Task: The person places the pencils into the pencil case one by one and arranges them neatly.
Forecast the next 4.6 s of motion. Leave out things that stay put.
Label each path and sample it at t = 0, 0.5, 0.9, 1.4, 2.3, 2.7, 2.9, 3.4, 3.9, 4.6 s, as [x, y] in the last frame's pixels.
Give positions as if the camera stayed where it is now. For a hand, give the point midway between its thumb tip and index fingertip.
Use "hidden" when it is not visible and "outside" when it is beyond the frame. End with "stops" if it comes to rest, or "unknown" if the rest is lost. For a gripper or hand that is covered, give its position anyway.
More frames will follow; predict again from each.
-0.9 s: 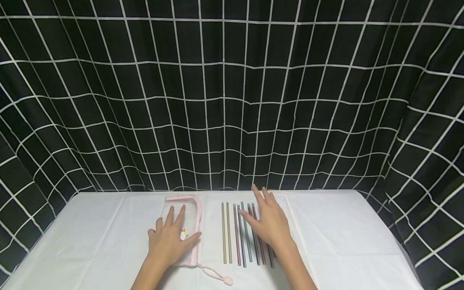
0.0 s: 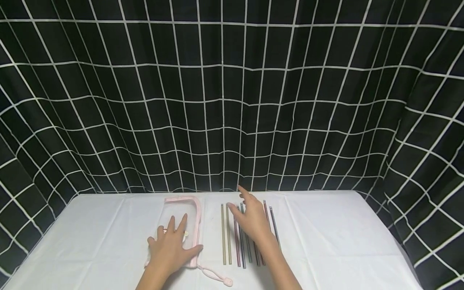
translucent pencil case with pink trim: [179, 231] [179, 231] [179, 231] [184, 227] [185, 227] stops
left hand: [207, 222] [208, 228] [208, 232] [210, 226] [212, 225] [210, 222] stops
right hand: [245, 190] [239, 194] [235, 197] [232, 201] [230, 205] [229, 207] [228, 208] [228, 212] stops

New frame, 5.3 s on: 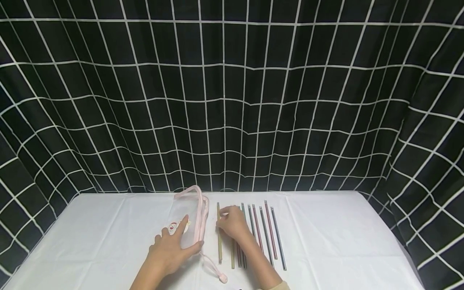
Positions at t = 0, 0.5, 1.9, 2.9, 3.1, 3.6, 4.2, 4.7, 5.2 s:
yellow pencil: [219, 233] [220, 229] [213, 220] [206, 220] [204, 219] [202, 222] [199, 224] hidden hidden
right hand: [230, 210] [231, 206] [227, 198] [223, 198] [222, 199] [219, 201] [217, 203] [218, 205] [226, 202]

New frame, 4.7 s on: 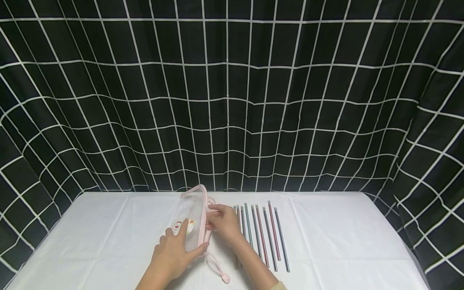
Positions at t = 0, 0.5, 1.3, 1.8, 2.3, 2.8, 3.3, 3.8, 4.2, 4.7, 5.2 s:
yellow pencil: [236, 259] [236, 259] [236, 259] [236, 259] [236, 259] [236, 259] [229, 247] [230, 249] [228, 249] [228, 249] [225, 247]
right hand: [221, 205] [229, 202] [236, 200] [242, 201] [241, 204] [242, 204] [239, 207] [238, 210] [236, 210] [237, 211] [233, 215]

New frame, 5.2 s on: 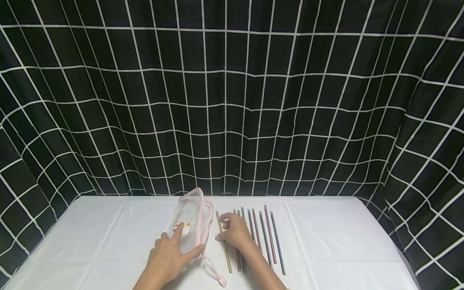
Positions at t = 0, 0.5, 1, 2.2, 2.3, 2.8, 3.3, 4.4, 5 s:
yellow pencil: [224, 242] [223, 241] [223, 240] [222, 233] [222, 232] [220, 228] [216, 225] [208, 224] [205, 227]
right hand: [230, 219] [230, 221] [232, 219] [234, 211] [234, 210] [232, 207] [230, 204] [225, 205] [222, 208]

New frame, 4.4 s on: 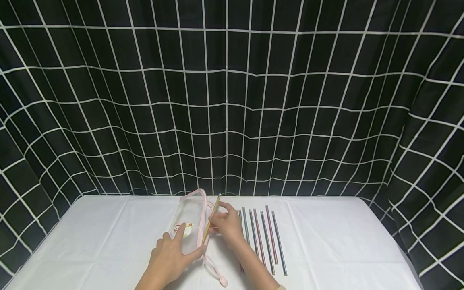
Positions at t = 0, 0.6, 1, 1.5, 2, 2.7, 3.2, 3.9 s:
right hand: [227, 204] [223, 207] [220, 207] [218, 208] [225, 208] [230, 204] [236, 203] [245, 204]

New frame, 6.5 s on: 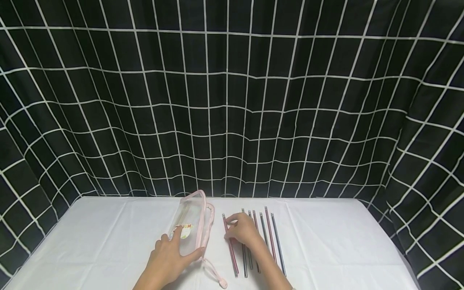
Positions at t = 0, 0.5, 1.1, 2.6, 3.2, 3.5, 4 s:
red pencil: [230, 245] [230, 243] [229, 237] [220, 226] [215, 223] [211, 223] [207, 226]
right hand: [236, 220] [237, 217] [238, 212] [234, 202] [232, 199] [228, 199] [225, 203]

